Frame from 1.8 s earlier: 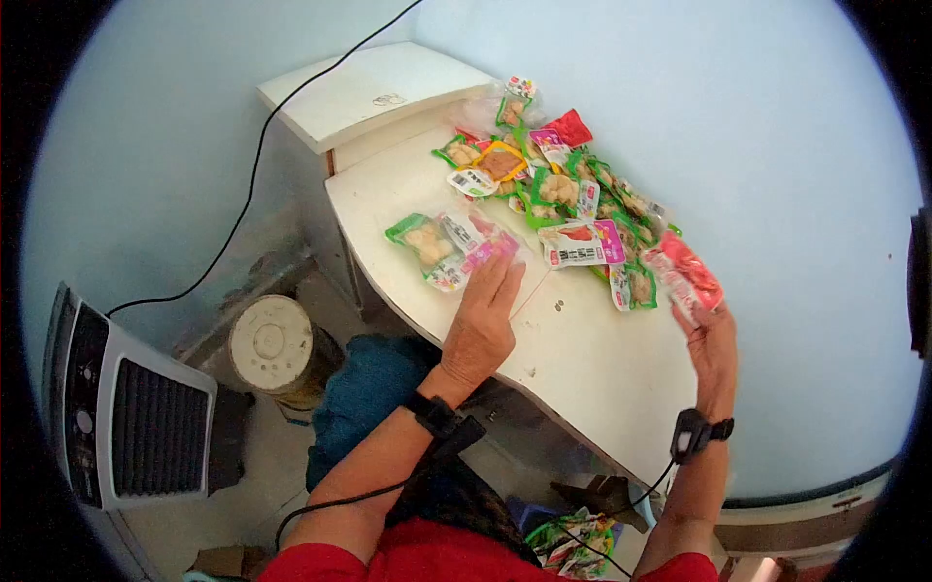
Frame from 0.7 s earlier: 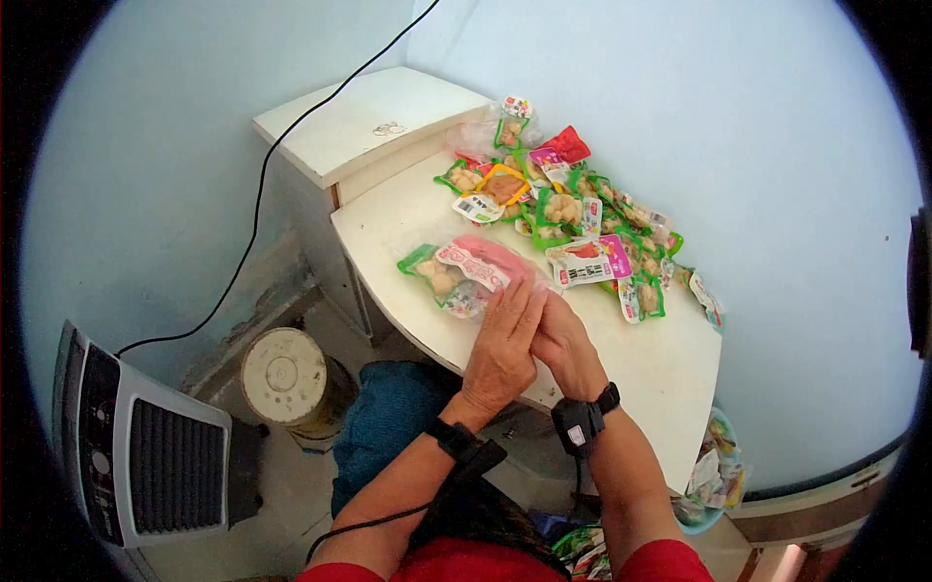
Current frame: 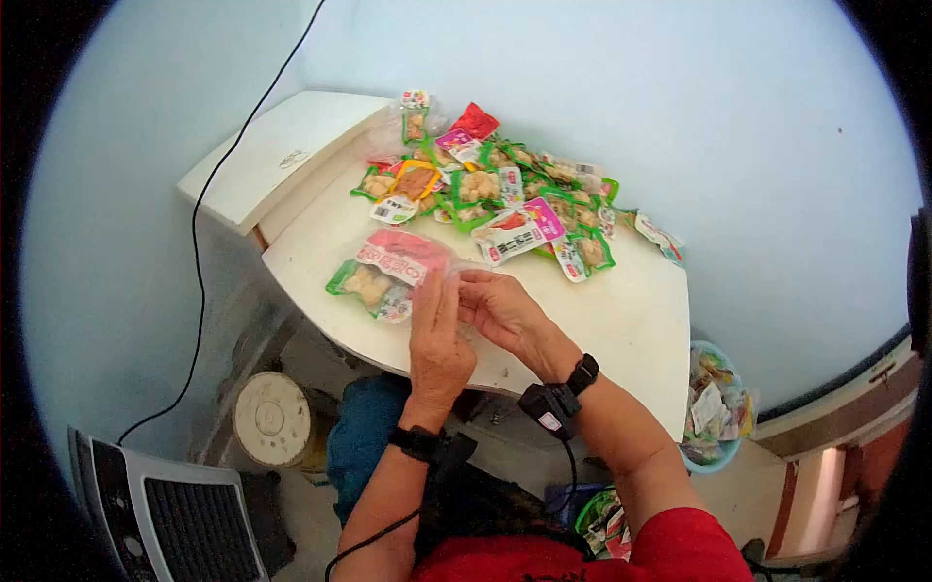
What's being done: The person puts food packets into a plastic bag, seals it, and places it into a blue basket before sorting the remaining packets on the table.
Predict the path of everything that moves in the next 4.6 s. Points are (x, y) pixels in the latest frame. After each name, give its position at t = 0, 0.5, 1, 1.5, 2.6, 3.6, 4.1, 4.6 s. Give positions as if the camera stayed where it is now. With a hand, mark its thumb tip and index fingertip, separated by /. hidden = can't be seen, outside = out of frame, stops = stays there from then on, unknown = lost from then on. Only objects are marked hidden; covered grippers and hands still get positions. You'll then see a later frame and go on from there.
clear zip bag with snack packets: (396, 279) (408, 279) (420, 279) (409, 277) (394, 280) (384, 282) (372, 283) (398, 287)
teal and white snack packet: (660, 239) (660, 239) (660, 239) (656, 231) (670, 278) (444, 296) (368, 283) (371, 282)
left hand: (445, 331)/(453, 272) (444, 333)/(453, 274) (443, 332)/(453, 271) (444, 332)/(455, 275) (450, 327)/(449, 278) (462, 333)/(454, 280) (441, 359)/(442, 287) (426, 374)/(426, 326)
right hand: (459, 278)/(446, 275) (579, 257)/(578, 242) (592, 266)/(589, 247) (658, 243)/(674, 232) (698, 277)/(695, 277) (481, 317)/(475, 290) (431, 303)/(418, 302) (488, 293)/(503, 280)

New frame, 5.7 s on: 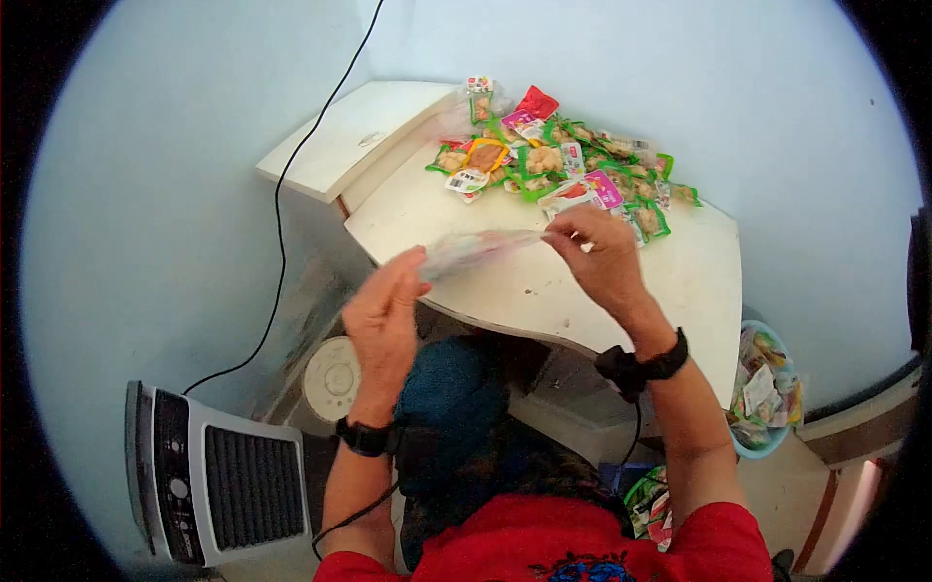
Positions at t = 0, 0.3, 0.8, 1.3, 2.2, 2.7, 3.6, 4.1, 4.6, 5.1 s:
clear zip bag with snack packets: (478, 250) (448, 381) (425, 435) (437, 434) (437, 469) (398, 484) (431, 480) (432, 480) (438, 449) (466, 467)
red snack packet: (487, 356) (494, 408) (466, 443) (474, 444) hidden hidden hidden hidden (472, 462) (489, 457)
teal and white snack packet: (421, 343) (412, 383) (405, 434) hidden hidden hidden hidden hidden hidden hidden
left hand: (413, 274)/(422, 257) (331, 335)/(352, 325) (343, 413)/(357, 408) (430, 443)/(400, 392) (420, 458)/(410, 453) (343, 490)/(330, 480) (400, 484)/(387, 474) (397, 460)/(390, 466) (417, 424)/(418, 423) (455, 452)/(470, 449)
right hand: (548, 236)/(553, 232) (524, 318)/(535, 316) (484, 382)/(484, 382) (486, 399)/(487, 396) (450, 459)/(456, 451) (436, 481)/(438, 476) (461, 465)/(469, 449) (476, 498)/(452, 475) (483, 483)/(462, 467) (507, 478)/(471, 410)

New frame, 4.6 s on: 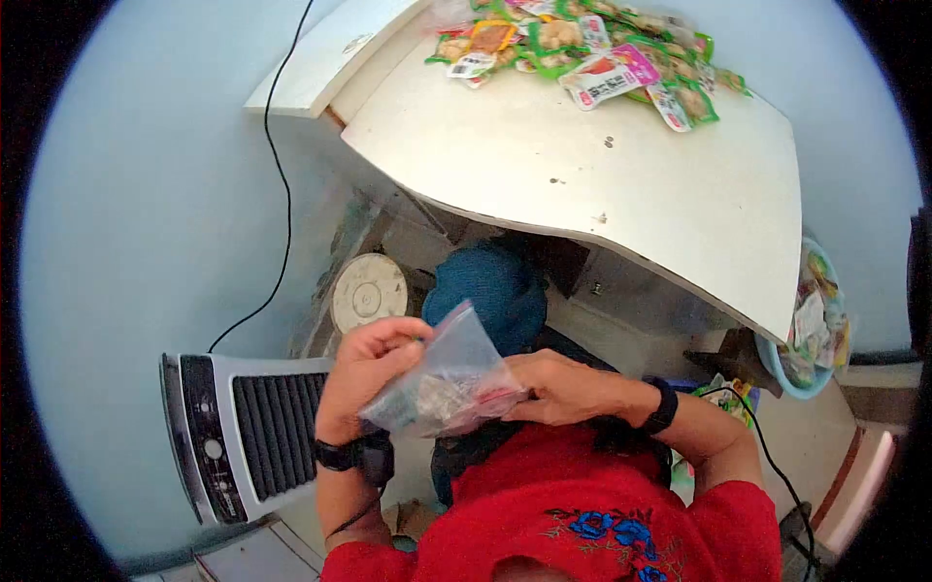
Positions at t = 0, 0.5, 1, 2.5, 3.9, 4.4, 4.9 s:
clear zip bag with snack packets: (449, 381) (483, 401) (680, 269) (821, 332) hidden hidden hidden
red snack packet: (492, 393) (512, 387) (716, 271) hidden hidden hidden hidden
crumpled translucent plastic bag: (450, 8) (450, 8) (450, 8) (450, 8) (450, 8) (450, 8) (472, 5)
left hand: (423, 353)/(426, 351) (471, 383)/(490, 377) (501, 347)/(518, 340) (524, 319)/(537, 313) (427, 122)/(429, 126) stops
right hand: (502, 421)/(477, 403) (529, 417)/(487, 332) (705, 325)/(698, 262) (803, 361)/(829, 360) (458, 27)/(457, 19) (466, 4)/outside outside

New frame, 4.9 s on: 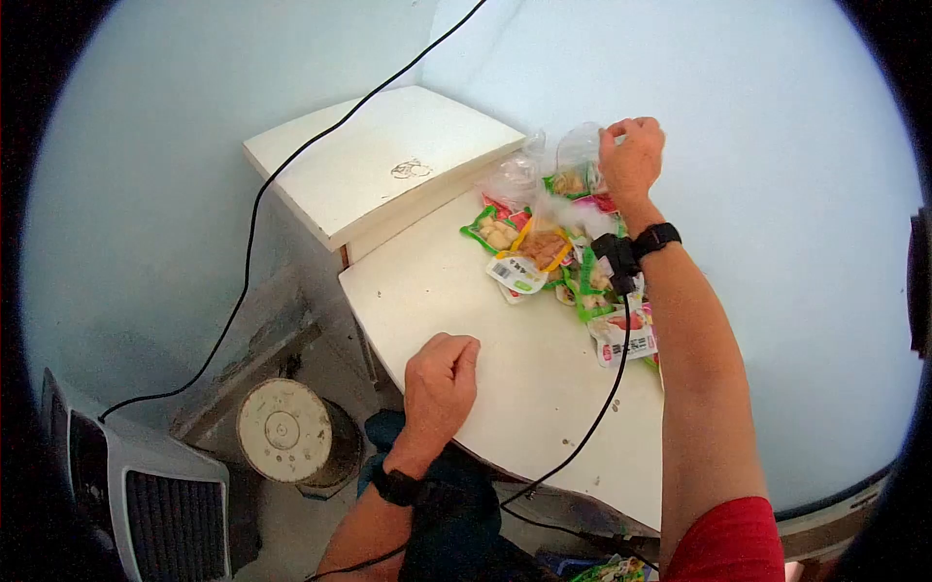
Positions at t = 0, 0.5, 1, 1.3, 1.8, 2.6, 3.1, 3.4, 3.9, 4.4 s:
clear zip bag: (582, 157) (654, 172) (525, 366) (458, 331) (469, 349) (473, 349) (524, 380) (547, 366) (532, 384) (554, 385)
green snack packet with white label: (577, 182) (583, 207) stops
crumpled translucent plastic bag: (561, 212) (603, 277) (603, 277) (580, 256) (530, 176) stops
left hand: (472, 345)/(470, 346) (476, 345)/(467, 342) (447, 364)/(469, 358) (399, 318)/(400, 315) (409, 332)/(409, 324) (416, 322)/(414, 310) (437, 361)/(438, 370) (486, 388)/(448, 369) (424, 382)/(417, 373) (611, 438)/(601, 420)
right hand: (604, 133)/(614, 135) (712, 209)/(707, 214) (639, 357)/(626, 350) (598, 303)/(607, 247) (570, 179)/(570, 175) (523, 326)/(539, 344) (609, 384)/(604, 389) (613, 382)/(604, 384) (608, 399)/(599, 400) (600, 403)/(597, 407)

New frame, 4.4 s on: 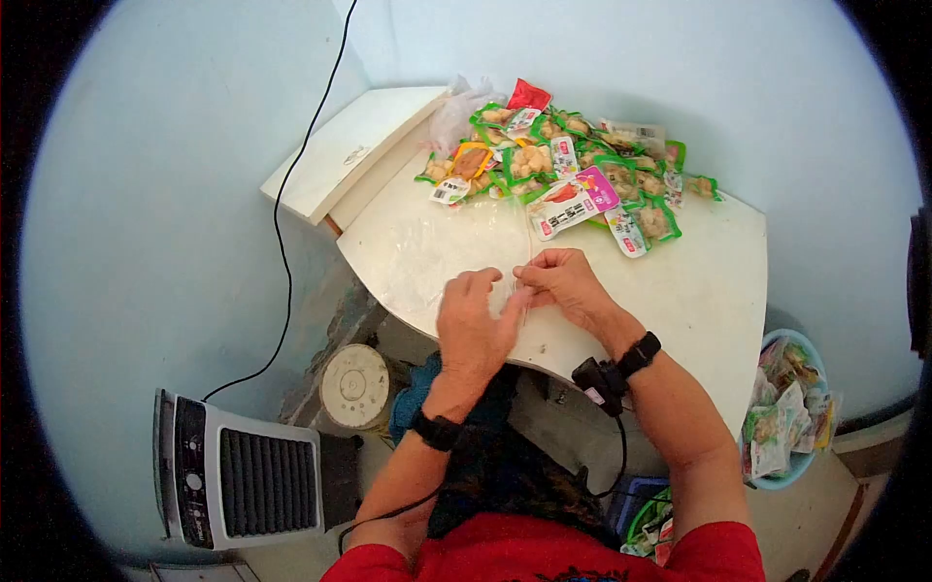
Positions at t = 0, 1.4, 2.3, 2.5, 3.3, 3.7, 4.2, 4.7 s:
clear zip bag: (459, 259) (460, 255) (461, 251) (462, 251) (457, 258) (455, 263) (432, 255) (426, 266)
green snack packet with white label: (642, 226) (642, 226) (642, 226) (642, 226) (644, 218) (668, 229) (520, 266) (509, 277)
left hand: (520, 295)/(498, 278) (478, 282)/(474, 278) (481, 297)/(489, 253) (474, 293)/(478, 238) (479, 296)/(477, 242) (484, 292)/(478, 243) (490, 292)/(478, 244) (486, 292)/(468, 239)
right hand: (516, 268)/(520, 274) (500, 296)/(510, 285) (519, 290)/(496, 240) (512, 281)/(499, 260) (625, 233)/(638, 214) (695, 234)/(681, 222) (550, 270)/(540, 256) (547, 279)/(539, 262)

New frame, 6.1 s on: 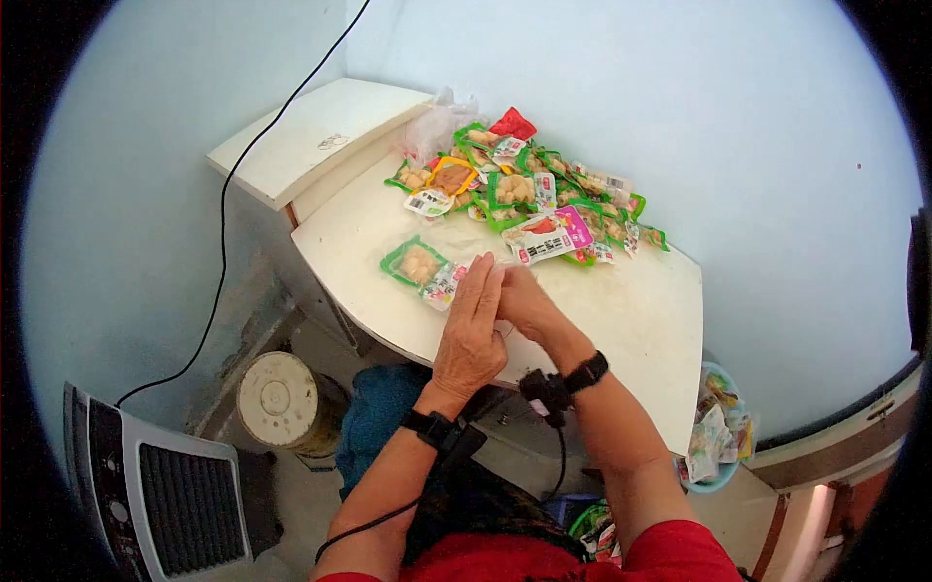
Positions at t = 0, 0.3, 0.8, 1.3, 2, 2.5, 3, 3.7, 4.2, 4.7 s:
clear zip bag: (451, 269) (454, 272) (451, 272) (456, 278) (446, 273) (451, 278) (460, 274) (463, 279) stops
pink and white snack packet: (548, 236) (548, 236) (547, 237) (594, 311) (476, 280) (426, 279) stops
light green snack packet: (588, 255) (588, 255) (588, 255) (588, 255) (588, 255) (588, 255) (588, 255) (568, 244) (556, 265) (592, 298)
left hand: (486, 322)/(498, 266) (486, 327)/(501, 267) (486, 328)/(501, 268) (489, 328)/(500, 267) (508, 339)/(512, 277) (530, 342)/(508, 275) (524, 331)/(508, 275) (504, 323)/(512, 277) stops
right hand: (471, 284)/(470, 288) (570, 238)/(571, 243) (563, 229)/(565, 228) (621, 314)/(618, 290) (509, 290)/(494, 273) (472, 286)/(464, 283) (559, 276)/(550, 278) (570, 252)/(576, 233) (583, 271)/(574, 269) (602, 307)/(608, 289)

